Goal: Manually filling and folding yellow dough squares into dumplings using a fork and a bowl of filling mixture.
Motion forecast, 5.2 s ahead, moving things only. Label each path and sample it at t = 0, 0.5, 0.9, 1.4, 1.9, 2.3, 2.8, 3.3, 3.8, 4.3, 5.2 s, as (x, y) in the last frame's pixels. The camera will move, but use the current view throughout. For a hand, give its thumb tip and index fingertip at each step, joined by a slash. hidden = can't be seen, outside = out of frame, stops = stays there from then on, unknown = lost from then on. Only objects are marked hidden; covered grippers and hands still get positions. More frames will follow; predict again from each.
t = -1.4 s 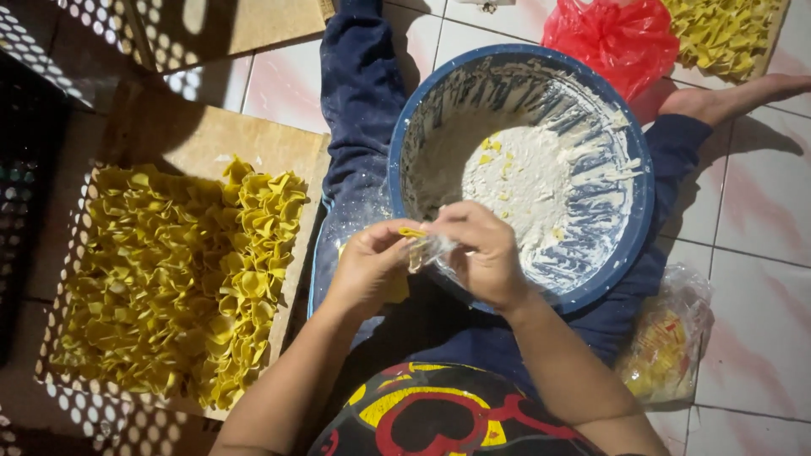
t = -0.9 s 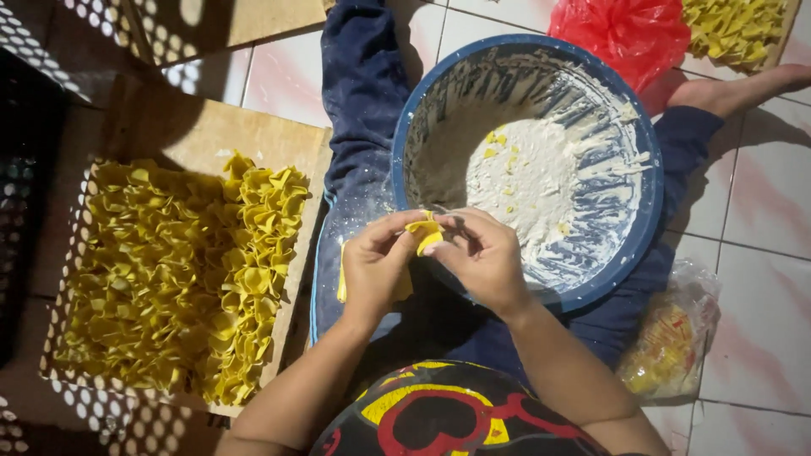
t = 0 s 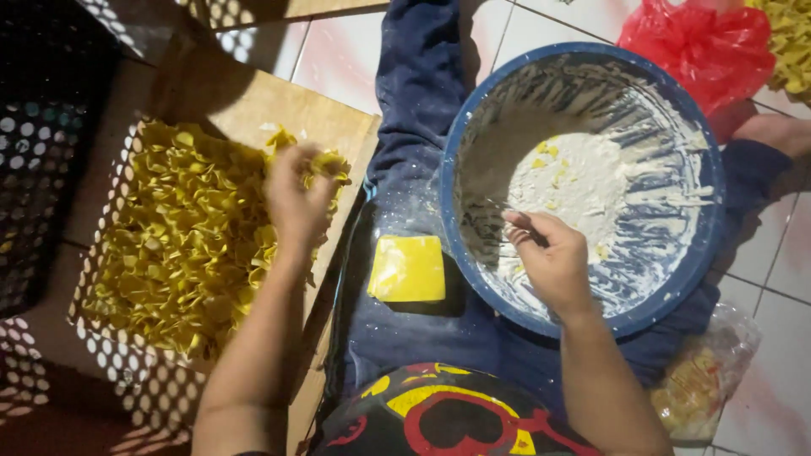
metal fork: (509, 214) (508, 208) (512, 203) hidden hidden hidden (483, 235) (494, 239) (484, 267) (520, 250) (541, 226)
yellow dough square: (408, 267) (408, 267) (408, 267) (418, 257) (380, 230) (392, 230) (436, 233) (432, 235) (440, 244) (447, 254) (454, 263)
left hand: (330, 170)/(325, 158) (271, 156)/(260, 146) (399, 237)/(393, 236) (458, 290)/(456, 290) (371, 224)/(381, 222) (382, 222)/(382, 230) (416, 207)/(437, 215) (418, 200)/(448, 200) (456, 223)/(486, 232) (451, 245)/(463, 234) (465, 268)/(465, 248)
right hand: (511, 232)/(506, 221) (526, 227)/(519, 218) (522, 220)/(516, 219) (521, 240)/(511, 231) (496, 243)/(491, 238) (500, 238)/(492, 235) (501, 256)/(495, 237) (505, 252)/(511, 225) (501, 269)/(484, 244) (489, 248)/(495, 241) (526, 235)/(509, 230)

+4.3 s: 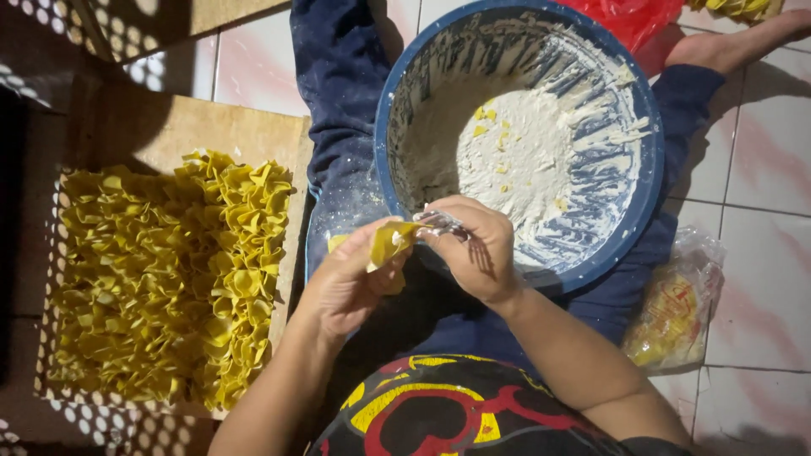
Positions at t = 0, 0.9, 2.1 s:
metal fork: (446, 225) (463, 197) (407, 240)
left hand: (381, 235)/(397, 221) (401, 255)/(400, 235) (399, 255)/(401, 235)
right hand: (416, 230)/(420, 222) (448, 209)/(434, 208) (405, 247)/(398, 228)

